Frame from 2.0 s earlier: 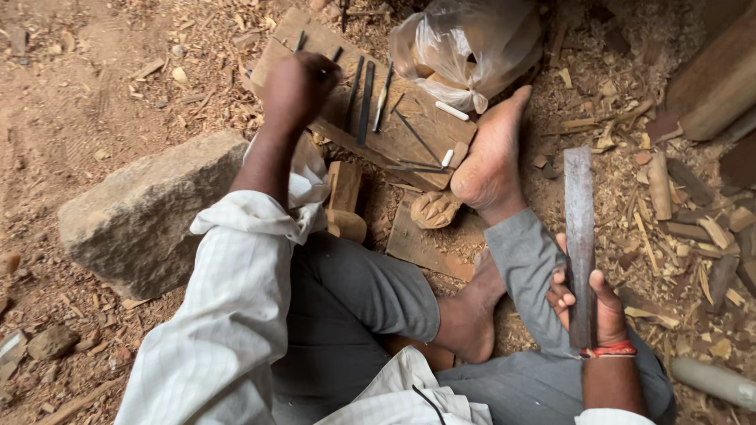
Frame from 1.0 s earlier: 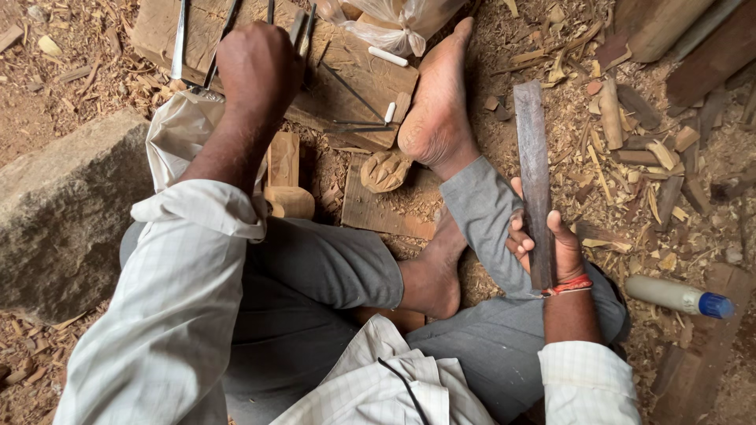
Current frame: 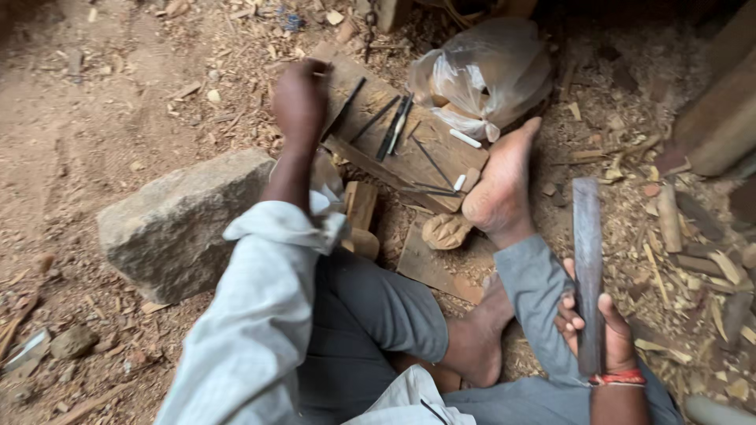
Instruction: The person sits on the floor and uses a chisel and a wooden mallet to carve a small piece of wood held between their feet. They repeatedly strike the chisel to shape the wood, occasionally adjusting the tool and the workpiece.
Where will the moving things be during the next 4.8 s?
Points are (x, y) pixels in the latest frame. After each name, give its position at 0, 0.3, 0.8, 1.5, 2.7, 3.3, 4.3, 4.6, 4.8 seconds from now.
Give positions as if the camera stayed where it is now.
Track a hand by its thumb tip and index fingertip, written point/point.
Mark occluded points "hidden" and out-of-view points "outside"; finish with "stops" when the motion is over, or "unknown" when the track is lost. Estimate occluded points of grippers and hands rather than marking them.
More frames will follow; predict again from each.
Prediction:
dark wooden mallet stick: (588, 277) (589, 281) (587, 279) (561, 265) (415, 307) (409, 288) (416, 302) (416, 314) (418, 288)
thin dark metal chisel: (374, 119) (374, 119) (396, 107) (446, 213) (445, 212) (426, 251) (432, 254) stops
left hand: (323, 78)/(324, 73) (361, 100)/(358, 98) (374, 124)/(363, 115) (423, 221)/(453, 213) (422, 250)/(422, 239) (425, 236)/(439, 238) (429, 242)/(438, 239) (429, 240)/(441, 237) (431, 237)/(446, 236)
right hand: (609, 299)/(566, 267) (612, 306)/(568, 274) (608, 304)/(565, 272) (542, 294)/(559, 271) (462, 311)/(476, 293) (450, 308)/(460, 281) (444, 312)/(470, 287) (450, 300)/(471, 285) (455, 297)/(470, 279)

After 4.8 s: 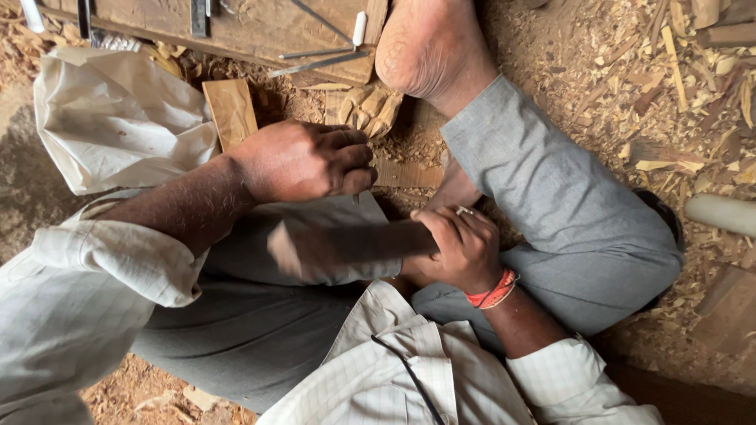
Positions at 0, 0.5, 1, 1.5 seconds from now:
dark wooden mallet stick: (358, 244) (364, 231) (355, 267) (354, 270)
thin dark metal chisel: (356, 197) (355, 197) (341, 199) (337, 201)
left hand: (348, 179)/(367, 169) (346, 178)/(362, 168) (338, 180)/(353, 173) (341, 181)/(350, 174)
right hand: (406, 233)/(416, 210) (408, 230)/(421, 207) (398, 254)/(414, 222) (396, 255)/(412, 221)

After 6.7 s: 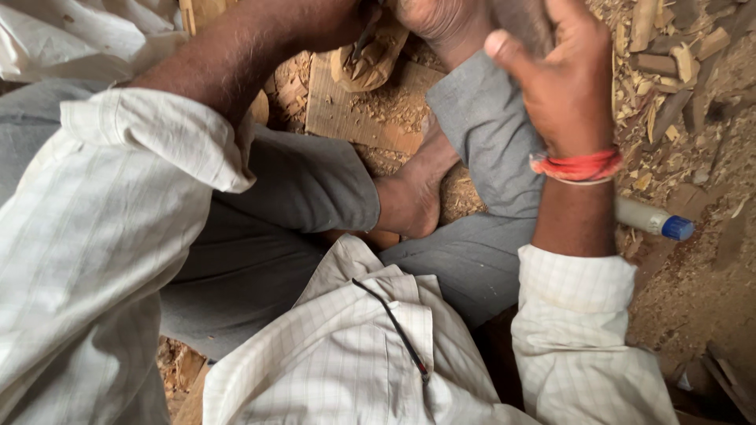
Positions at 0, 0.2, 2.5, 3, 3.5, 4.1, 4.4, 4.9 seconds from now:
dark wooden mallet stick: (522, 24) (500, 26) (517, 49) (506, 11) (515, 103) (515, 100) (517, 97) (519, 112)
flat steel chisel: hidden hidden hidden outside outside outside outside (465, 150)
right hand: (485, 47)/outside (485, 58)/outside (480, 48)/(505, 2) (486, 77)/(517, 7) (511, 128)/(508, 109) (510, 122)/(507, 99) (512, 118)/(508, 96) (506, 139)/(509, 117)

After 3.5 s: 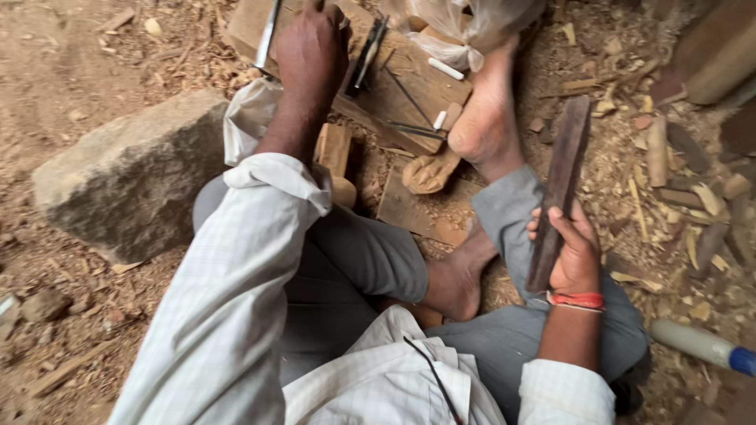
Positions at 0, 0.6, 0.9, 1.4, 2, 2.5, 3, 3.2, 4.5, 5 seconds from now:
dark wooden mallet stick: (559, 195) (558, 192) (560, 189) (561, 201) (534, 231) (517, 223) (511, 222) (523, 224) (505, 208) (534, 218)
thin dark metal chisel: (319, 6) (322, 38) (324, 53) (327, 77) stops
flat steel chisel: (363, 58) (363, 58) (370, 74) (494, 198) (471, 170) (464, 164) (456, 158) (457, 162) (453, 162) (461, 165)
left hand: (344, 38)/(336, 35) (350, 38)/(345, 32) (362, 33)/(354, 31) (478, 195)/(490, 185) (498, 183)/(490, 177) (495, 173)/(487, 171) (499, 182)/(494, 173) (500, 184)/(488, 186) (497, 169)/(490, 170) (507, 176)/(495, 176)
right hand: (556, 214)/(553, 199) (554, 209)/(551, 191) (555, 206)/(552, 189) (549, 221)/(553, 204) (502, 242)/(528, 222) (491, 235)/(523, 216) (490, 239)/(520, 214) (505, 239)/(535, 218) (484, 236)/(516, 211) (514, 234)/(546, 214)

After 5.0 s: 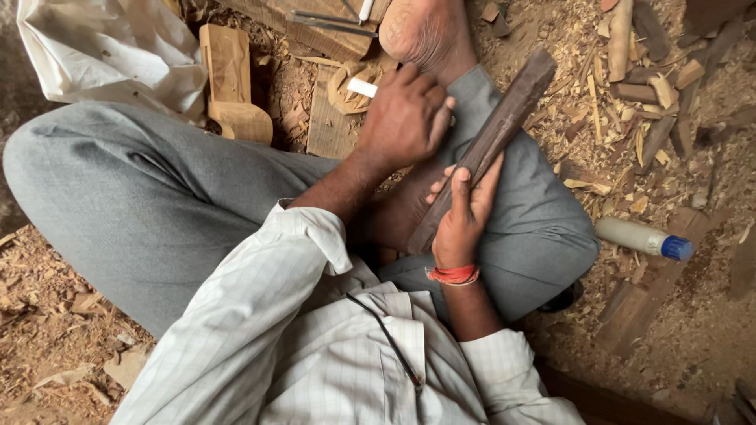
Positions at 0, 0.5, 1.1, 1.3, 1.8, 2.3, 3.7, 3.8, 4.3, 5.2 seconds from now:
dark wooden mallet stick: (483, 150) (471, 137) (460, 137) (492, 159) (497, 184) (489, 157) (424, 4) outside (466, 15) (483, 97)
flat steel chisel: (396, 99) (396, 99) (387, 105) (375, 21) (360, 36) (352, 36) (358, 18) (355, 19) (351, 17) (359, 61)
left hand: (452, 101)/(438, 102) (447, 90)/(437, 94) (442, 96)/(427, 103) (362, 13)/(366, 25) (363, 21)/(365, 28) (347, 54)/(353, 31) (359, 57)/(343, 33) (359, 54)/(341, 26) (356, 50)/(343, 15) (355, 63)/(355, 43)
right hand: (463, 172)/(496, 143) (444, 178)/(489, 148) (438, 178)/(474, 140) (471, 186)/(502, 153) (476, 195)/(511, 159) (458, 175)/(502, 129) (430, 18)/outside (427, 34)/outside (443, 38)/outside (471, 135)/(500, 73)

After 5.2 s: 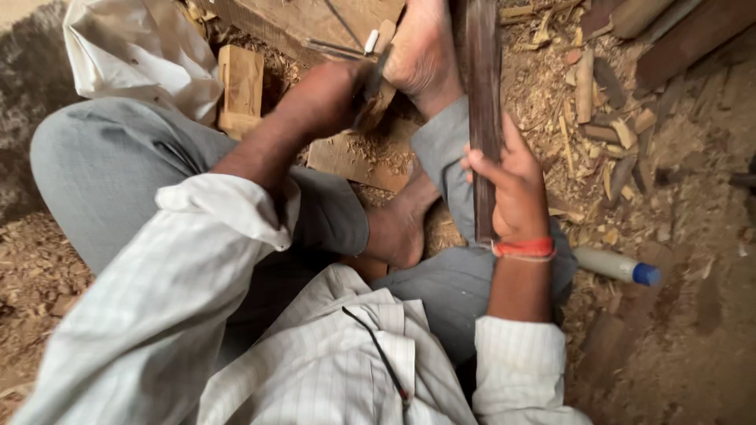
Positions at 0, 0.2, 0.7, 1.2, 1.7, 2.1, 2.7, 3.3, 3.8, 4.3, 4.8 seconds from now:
dark wooden mallet stick: (483, 118) (497, 171) (515, 135) (505, 76) (491, 72) (461, 71) (488, 167) (462, 235) (485, 271) (471, 265) (468, 246)
flat steel chisel: (372, 83) (379, 54) (395, 61) (403, 60) (394, 60) (393, 65) (373, 57) (256, 106) (260, 104) (260, 105) (353, 110)
left hand: (369, 84)/(370, 66) (378, 64)/(381, 54) (375, 82)/(377, 65) (377, 82)/(379, 69) (377, 76)/(382, 69) (374, 72)/(379, 66) (369, 63)/(370, 39) (252, 95)/(247, 85) (266, 108)/(250, 87) (277, 106)/(282, 104) (354, 121)/(334, 119)
right hand: (472, 150)/(498, 100) (487, 196)/(500, 156) (497, 157)/(526, 113) (463, 95)/(513, 29) (459, 103)/(511, 38) (460, 112)/(504, 49) (478, 184)/(477, 172) (444, 249)/(444, 233) (465, 284)/(462, 269) (454, 273)/(450, 260) (455, 252)/(448, 244)

